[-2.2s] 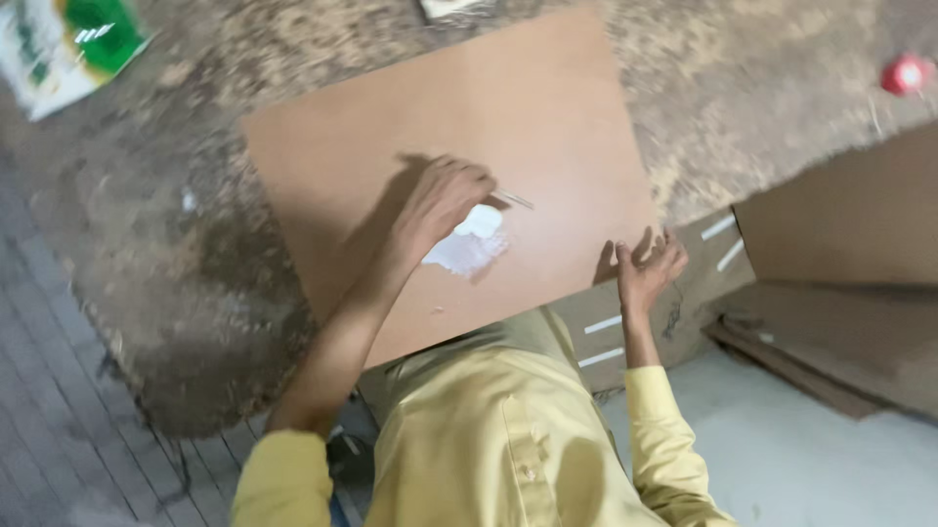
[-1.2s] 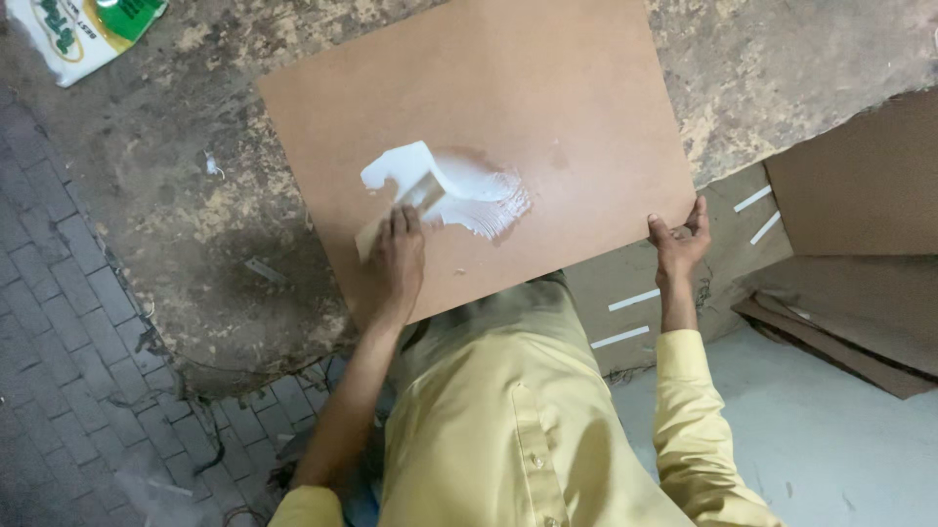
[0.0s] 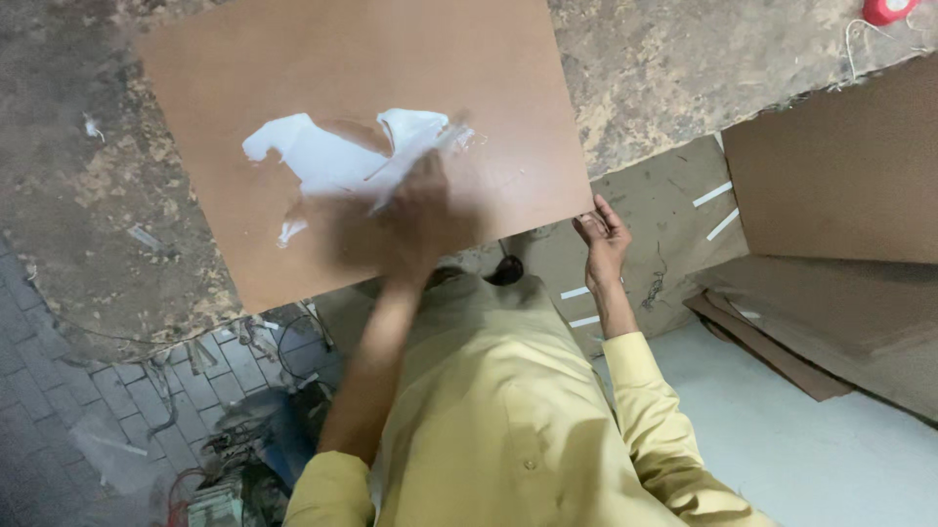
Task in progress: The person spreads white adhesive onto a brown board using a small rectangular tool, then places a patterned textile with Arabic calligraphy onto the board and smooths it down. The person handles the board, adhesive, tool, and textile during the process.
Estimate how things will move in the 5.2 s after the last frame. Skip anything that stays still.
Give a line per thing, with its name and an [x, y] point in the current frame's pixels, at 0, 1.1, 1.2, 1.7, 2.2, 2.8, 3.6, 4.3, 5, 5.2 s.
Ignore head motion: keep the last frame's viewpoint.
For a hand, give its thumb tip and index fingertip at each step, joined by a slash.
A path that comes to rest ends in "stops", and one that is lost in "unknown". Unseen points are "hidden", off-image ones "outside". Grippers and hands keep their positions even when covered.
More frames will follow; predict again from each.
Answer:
brown rectangular board: [374, 120] [380, 127] [379, 127] [385, 132] [386, 133] [392, 129] [390, 140] [373, 149] [370, 149] [380, 150]
small rectangular glue spreader: [421, 161] [420, 132] [478, 174] [544, 206] [581, 241] [505, 181] [511, 274] [397, 146] [373, 305] [336, 169]
left hand: [426, 180]/[425, 171] [412, 150]/[409, 140] [471, 184]/[467, 168] [526, 209]/[533, 180] [560, 243]/[565, 231] [491, 196]/[494, 182] [473, 238]/[486, 221] [377, 182]/[388, 155] [359, 305]/[369, 297] [334, 204]/[338, 185]
right hand: [584, 212]/[596, 189] [655, 225]/[599, 208] [656, 226]/[598, 207] [666, 227]/[600, 205] [663, 231]/[599, 201] [686, 228]/[609, 204] [668, 236]/[592, 214] [560, 278]/[510, 242] [530, 263]/[468, 247] [552, 261]/[490, 234]

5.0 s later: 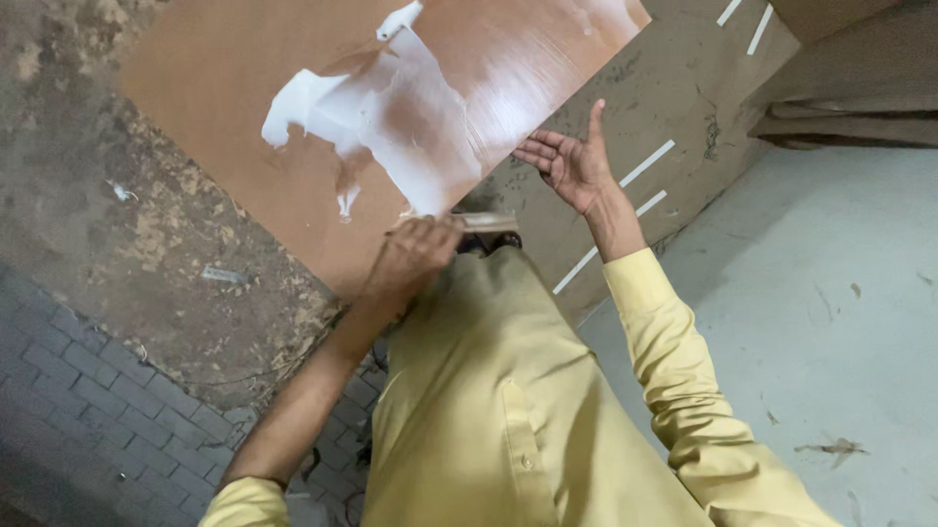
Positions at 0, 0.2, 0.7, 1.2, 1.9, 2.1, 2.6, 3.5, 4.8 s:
brown rectangular board: [384, 62] [395, 57] [408, 57] [407, 67] [395, 68] [380, 82] [365, 100] [362, 101] [211, 86]
small rectangular glue spreader: [462, 224] [362, 90] [386, 120] [392, 170] [370, 237] [346, 178] [388, 297] [385, 299] [58, 216]
left hand: [447, 231]/[454, 217] [376, 133]/[372, 107] [376, 145]/[381, 123] [381, 186]/[385, 156] [361, 242]/[367, 228] [321, 185]/[332, 167] [375, 297]/[383, 288] [372, 295]/[379, 284] [54, 243]/[57, 229]
right hand: [609, 97]/[526, 130] [636, 78]/[545, 101] [594, 123]/[520, 146] [567, 155]/[490, 178] [461, 265]/[397, 275] [463, 280]/[392, 276] [472, 293]/[397, 279] [433, 284]/[394, 277] [421, 306]/[459, 248]

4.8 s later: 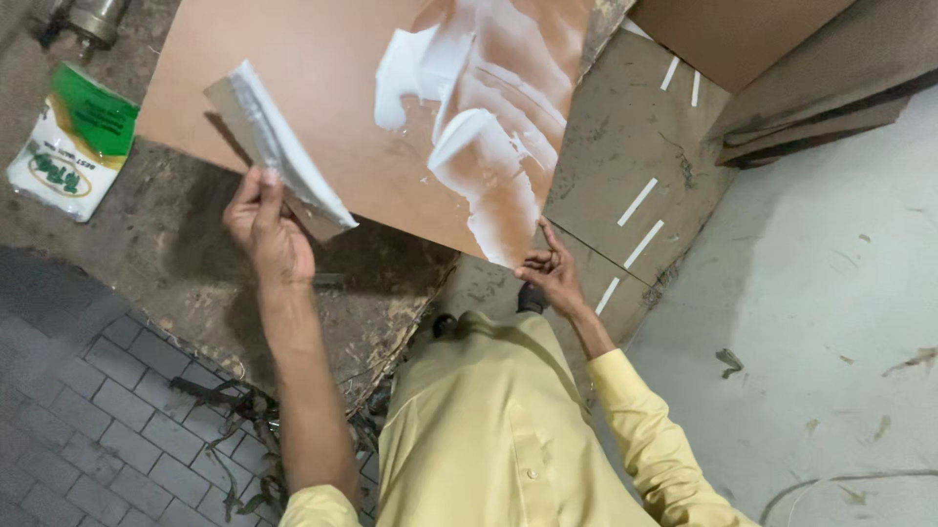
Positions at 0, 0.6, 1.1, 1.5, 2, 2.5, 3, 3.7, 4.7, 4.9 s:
brown rectangular board: [384, 66] [366, 69] [421, 77] [431, 71] [434, 76] [431, 73] [429, 81] [426, 73] [437, 73] [437, 73]
small rectangular glue spreader: [281, 152] [466, 252] [500, 165] [577, 125] [579, 111] [549, 100] [540, 126] [551, 185] [590, 140] [518, 123]
left hand: [276, 173]/[275, 166] [463, 265]/[453, 253] [513, 189]/[501, 181] [579, 139]/[576, 112] [581, 120]/[575, 102] [542, 117]/[542, 93] [541, 134]/[541, 111] [543, 205]/[553, 177] [586, 146]/[597, 128] [513, 130]/[515, 117]
right hand: [516, 272]/[540, 218] [595, 108]/[568, 81] [620, 53]/[595, 70] [663, 32]/[597, 73] [663, 41]/[593, 76] [666, 39]/[595, 82] [658, 42]/[590, 93] [659, 42]/[593, 88] [684, 37]/[614, 77] [671, 63]/[606, 104]

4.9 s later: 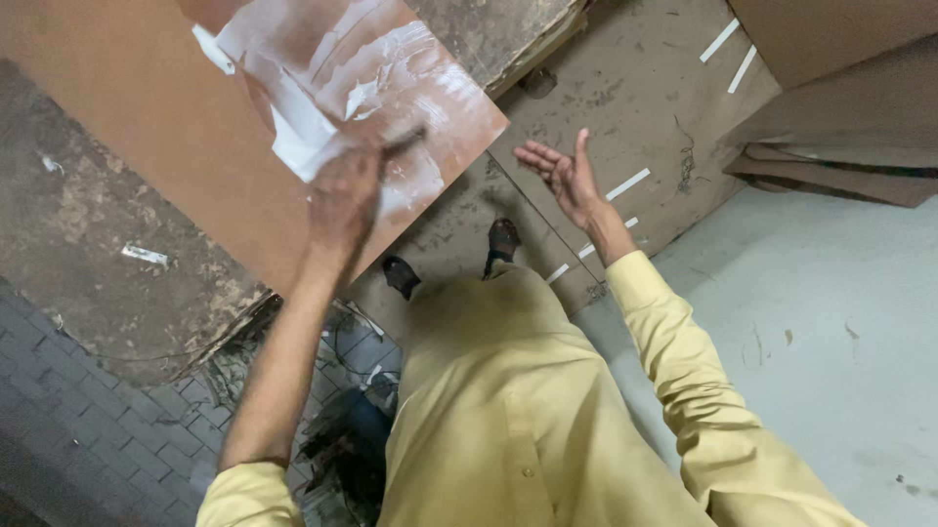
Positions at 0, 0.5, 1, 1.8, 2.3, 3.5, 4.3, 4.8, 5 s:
brown rectangular board: [252, 76] [241, 90] [218, 106] [168, 126] [90, 194] [230, 108] [238, 121] [243, 136] [244, 140]
small rectangular glue spreader: [374, 154] [346, 196] [301, 201] [183, 208] [186, 214] [340, 258] [275, 237] [279, 203] [304, 259]
left hand: [367, 162]/[371, 146] [339, 209]/[348, 186] [298, 218]/[302, 200] [181, 230]/[174, 214] [157, 202]/[169, 187] [327, 272]/[337, 253] [267, 252]/[275, 237] [263, 213]/[268, 200] [298, 262]/[307, 249]
right hand: [589, 122]/[520, 137] [525, 144]/[467, 164] [502, 194]/[459, 186] [399, 191]/[431, 162] [314, 328]/[288, 282] [433, 287]/[362, 263] [418, 289]/[347, 273] [442, 286]/[370, 267] [445, 279]/[362, 269]

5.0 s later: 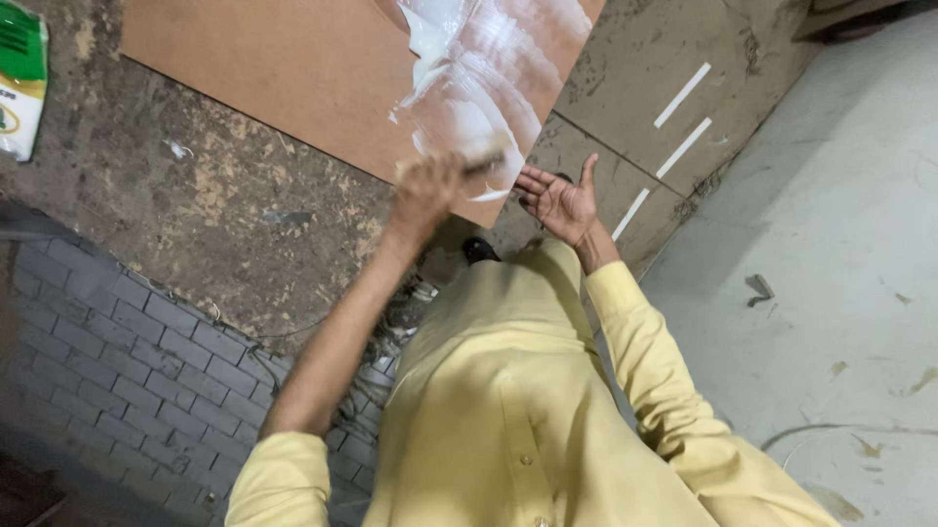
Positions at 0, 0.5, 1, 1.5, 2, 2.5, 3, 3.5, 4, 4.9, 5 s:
brown rectangular board: [390, 18] [386, 15] outside [359, 44] outside outside outside outside outside outside outside
small rectangular glue spreader: [451, 164] [300, 135] [239, 73] [326, 200] [470, 155] outside outside outside [534, 27] outside [466, 84]
left hand: [445, 170]/[454, 151] [305, 157]/[299, 139] [229, 75]/[236, 50] [326, 212]/[316, 198] [472, 161]/[463, 154] outside outside [559, 8]/outside [523, 37]/[535, 10] outside [469, 92]/[481, 62]
right hand: [602, 145]/[509, 162] [532, 207]/[508, 185] [536, 231]/[555, 133] [623, 145]/[604, 53] outside outside outside outside outside outside/[548, 41] outside/[544, 38]

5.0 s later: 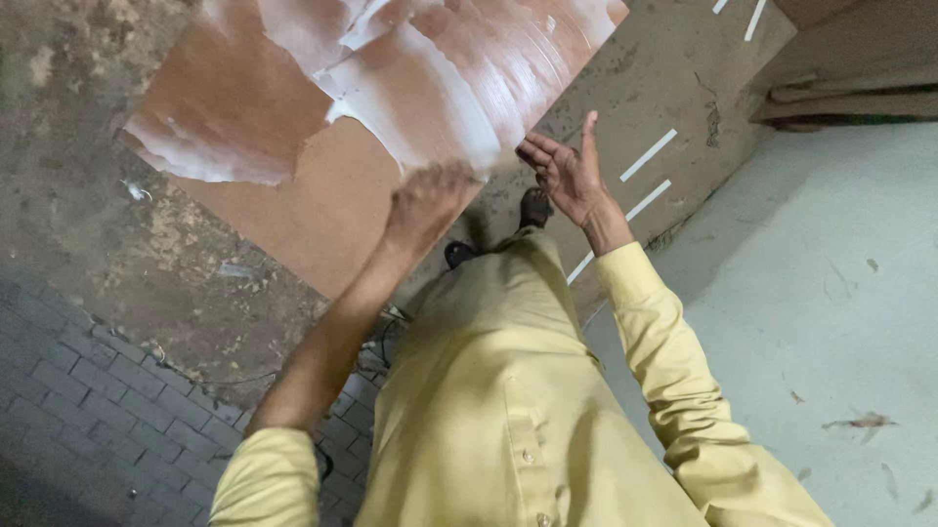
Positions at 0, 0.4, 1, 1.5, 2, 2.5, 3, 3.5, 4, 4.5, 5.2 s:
brown rectangular board: [378, 76] [375, 75] [380, 75] [381, 78] [372, 89] [369, 92] [376, 95] [375, 87] [370, 96] [396, 99] [387, 113]
small rectangular glue spreader: [440, 176] [400, 136] [441, 177] [381, 192] [437, 256] [414, 270] [425, 255] [437, 257] [406, 288] [418, 256] [356, 236]
left hand: [442, 182]/[456, 159] [389, 169]/[401, 133] [433, 182]/[439, 170] [364, 194]/[380, 170] [432, 260]/[444, 240] [397, 262]/[413, 250] [419, 255]/[430, 240] [439, 254]/[443, 244] [398, 284]/[409, 275] [411, 259]/[422, 245] [344, 265]/[350, 259]
right hand: [594, 113]/[519, 134] [566, 133]/[501, 155] [573, 136]/[504, 155] [566, 164]/[499, 167] [577, 163]/[505, 167] [541, 174]/[475, 180] [574, 159]/[502, 164] [558, 170]/[498, 180] [476, 206]/[466, 207] [516, 190]/[508, 195] [501, 239]/[481, 230]

